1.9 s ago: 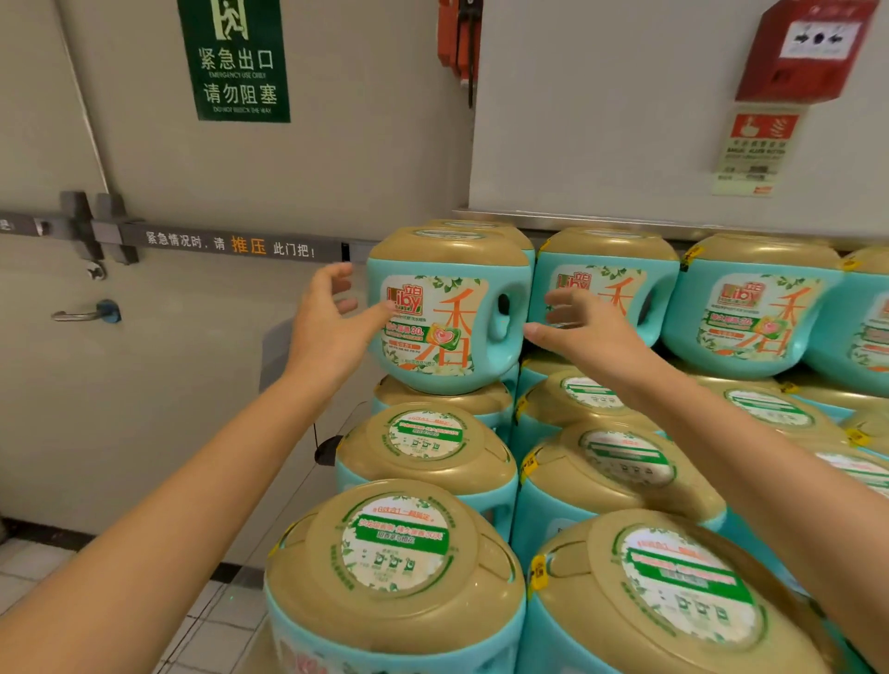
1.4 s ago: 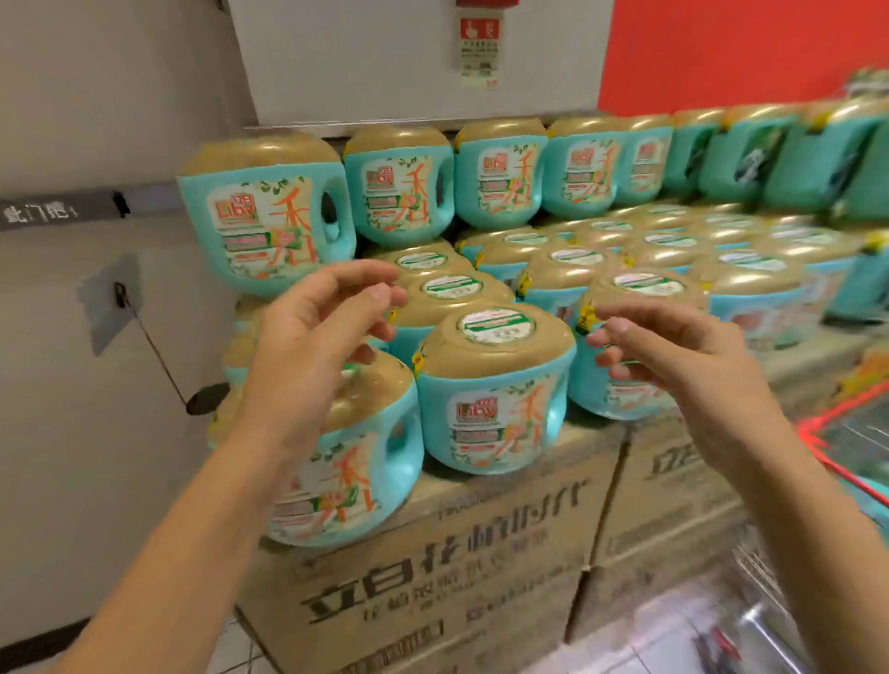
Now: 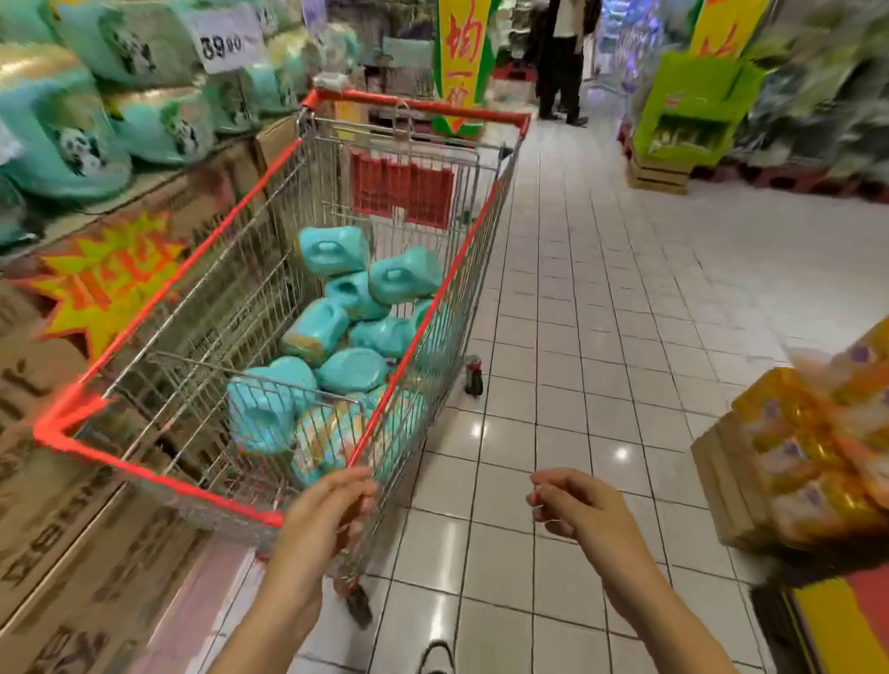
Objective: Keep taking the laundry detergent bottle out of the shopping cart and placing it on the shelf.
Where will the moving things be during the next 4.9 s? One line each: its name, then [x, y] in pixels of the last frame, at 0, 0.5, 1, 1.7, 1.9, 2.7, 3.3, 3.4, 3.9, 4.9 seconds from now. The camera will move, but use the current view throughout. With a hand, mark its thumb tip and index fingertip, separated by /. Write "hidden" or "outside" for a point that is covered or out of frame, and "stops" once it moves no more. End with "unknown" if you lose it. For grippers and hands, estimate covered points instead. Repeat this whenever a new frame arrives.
teal detergent bottle with gold lid: [406, 275] [406, 275] [406, 275] [405, 274] [404, 273] [372, 208] [379, 198] [380, 195] [379, 171] [424, 301]
left hand: [366, 488]/[375, 475] [398, 298]/[401, 289] [378, 257]/[382, 254] [401, 259]/[400, 266] [404, 263]/[397, 268] [387, 204]/[344, 203] [363, 190]/[346, 205] [362, 184]/[356, 197] [389, 164]/[332, 184] [462, 291]/[420, 339]
right hand: [543, 487]/[530, 479] [521, 269]/[512, 264] [423, 195]/[421, 193] [400, 252]/[404, 261] [401, 252]/[401, 260] [394, 185]/[362, 183] [399, 177]/[369, 180] [397, 169]/[369, 175] [397, 141]/[382, 135] [429, 244]/[385, 267]

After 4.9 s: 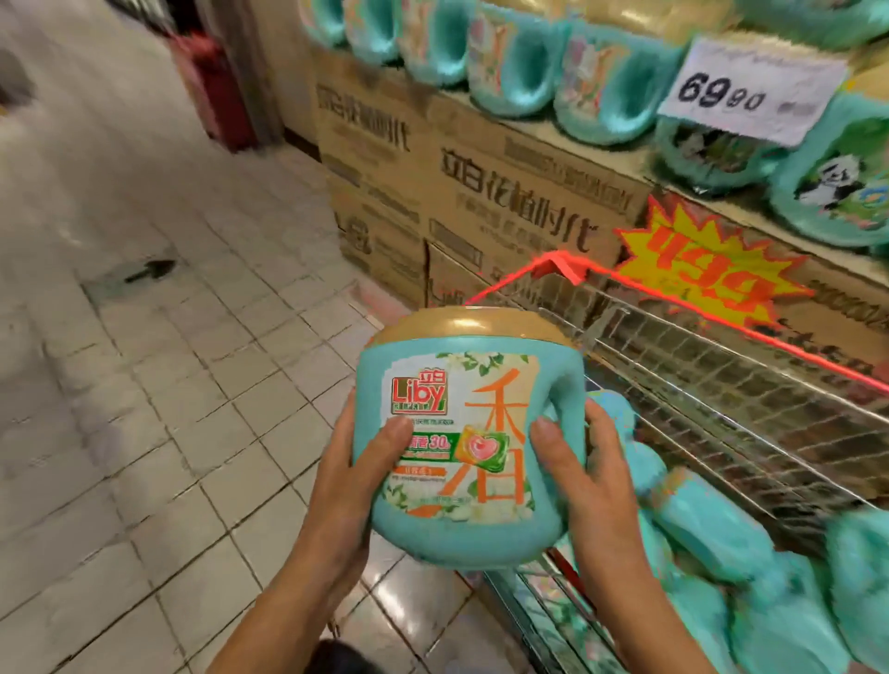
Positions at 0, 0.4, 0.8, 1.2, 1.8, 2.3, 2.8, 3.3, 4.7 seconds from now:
teal detergent bottle with gold lid: [469, 436] [179, 312] [204, 190] [235, 20] outside outside outside outside outside
left hand: [402, 428]/[399, 387] [141, 308]/[164, 292] [174, 178]/[194, 187] [217, 21]/[232, 28] outside outside outside outside outside
right hand: [521, 433]/[527, 388] [233, 301]/[262, 294] [248, 181]/[272, 182] [274, 28]/[298, 29] outside outside outside outside outside

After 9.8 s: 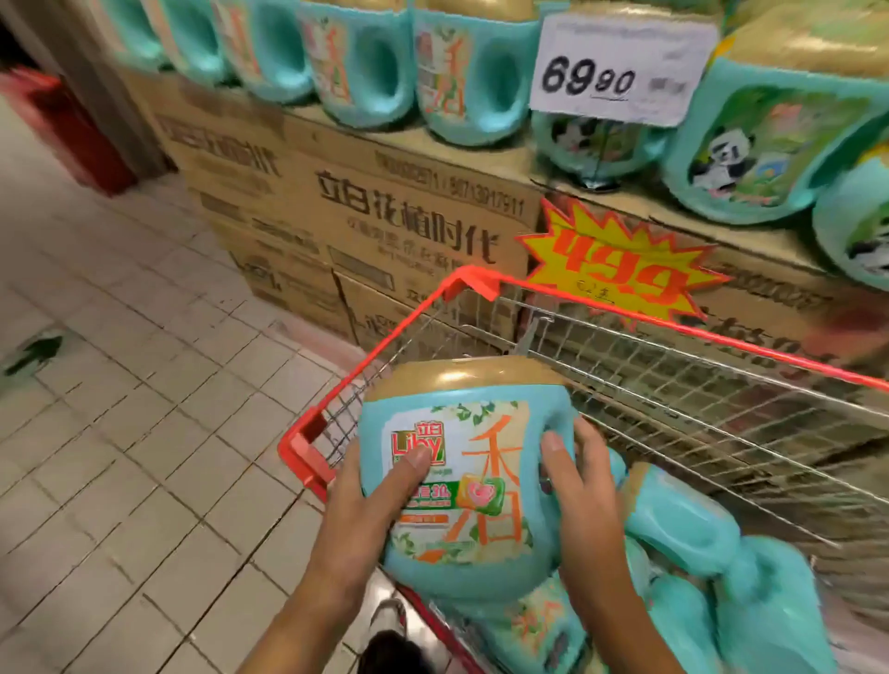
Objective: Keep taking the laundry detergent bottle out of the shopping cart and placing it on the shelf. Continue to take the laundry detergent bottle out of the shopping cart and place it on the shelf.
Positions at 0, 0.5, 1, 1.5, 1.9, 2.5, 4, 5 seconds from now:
teal detergent bottle with gold lid: [467, 479] [28, 452] outside [43, 79] outside outside outside outside
left hand: [417, 463]/[410, 427] outside outside outside/[10, 48] outside outside outside outside
right hand: [528, 437]/[531, 412] [117, 390]/[138, 373] [80, 286]/[76, 275] [126, 61]/[119, 48] outside outside outside outside

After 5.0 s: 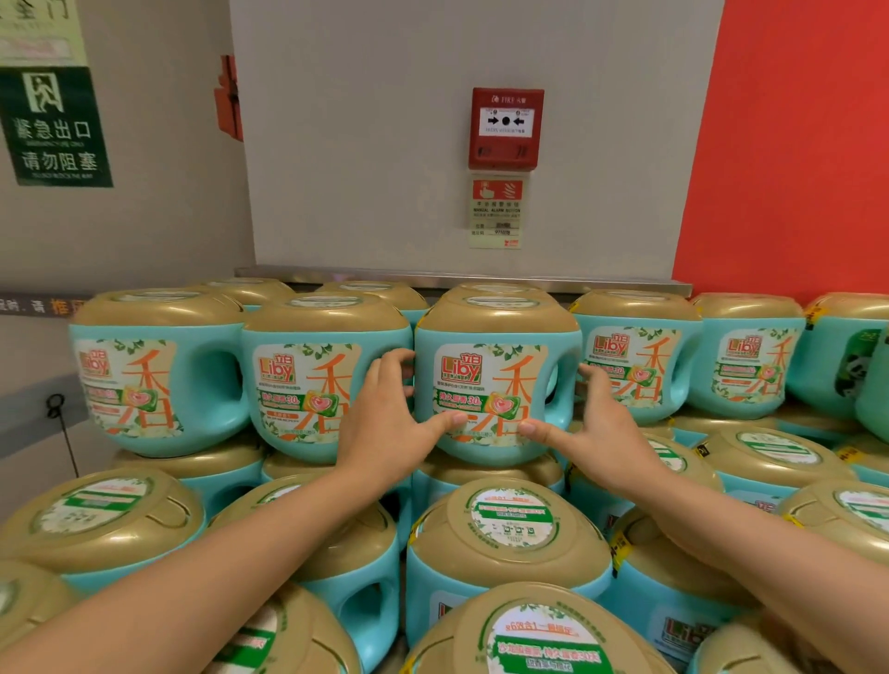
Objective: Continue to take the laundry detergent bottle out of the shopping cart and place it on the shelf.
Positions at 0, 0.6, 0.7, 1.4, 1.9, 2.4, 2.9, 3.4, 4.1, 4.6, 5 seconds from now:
left hand: [464, 410]/[412, 348] [524, 547]/[539, 532] outside unknown
right hand: [518, 423]/[561, 363] [820, 614]/[811, 591] outside unknown

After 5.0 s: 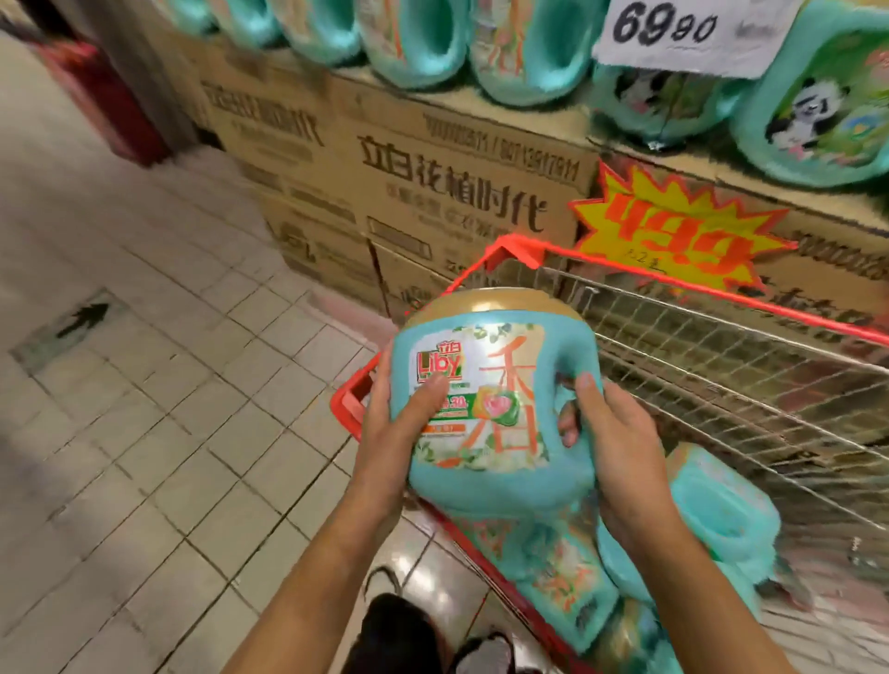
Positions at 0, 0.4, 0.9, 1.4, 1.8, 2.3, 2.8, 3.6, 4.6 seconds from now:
teal detergent bottle with gold lid: [495, 403] [311, 342] [248, 177] outside outside outside outside outside outside
left hand: [442, 386]/[423, 342] [226, 319]/[230, 289] [157, 140]/[181, 115] outside outside outside outside outside outside
right hand: [573, 370]/[560, 410] [370, 297]/[360, 339] [304, 147]/[285, 184] outside outside outside outside outside outside

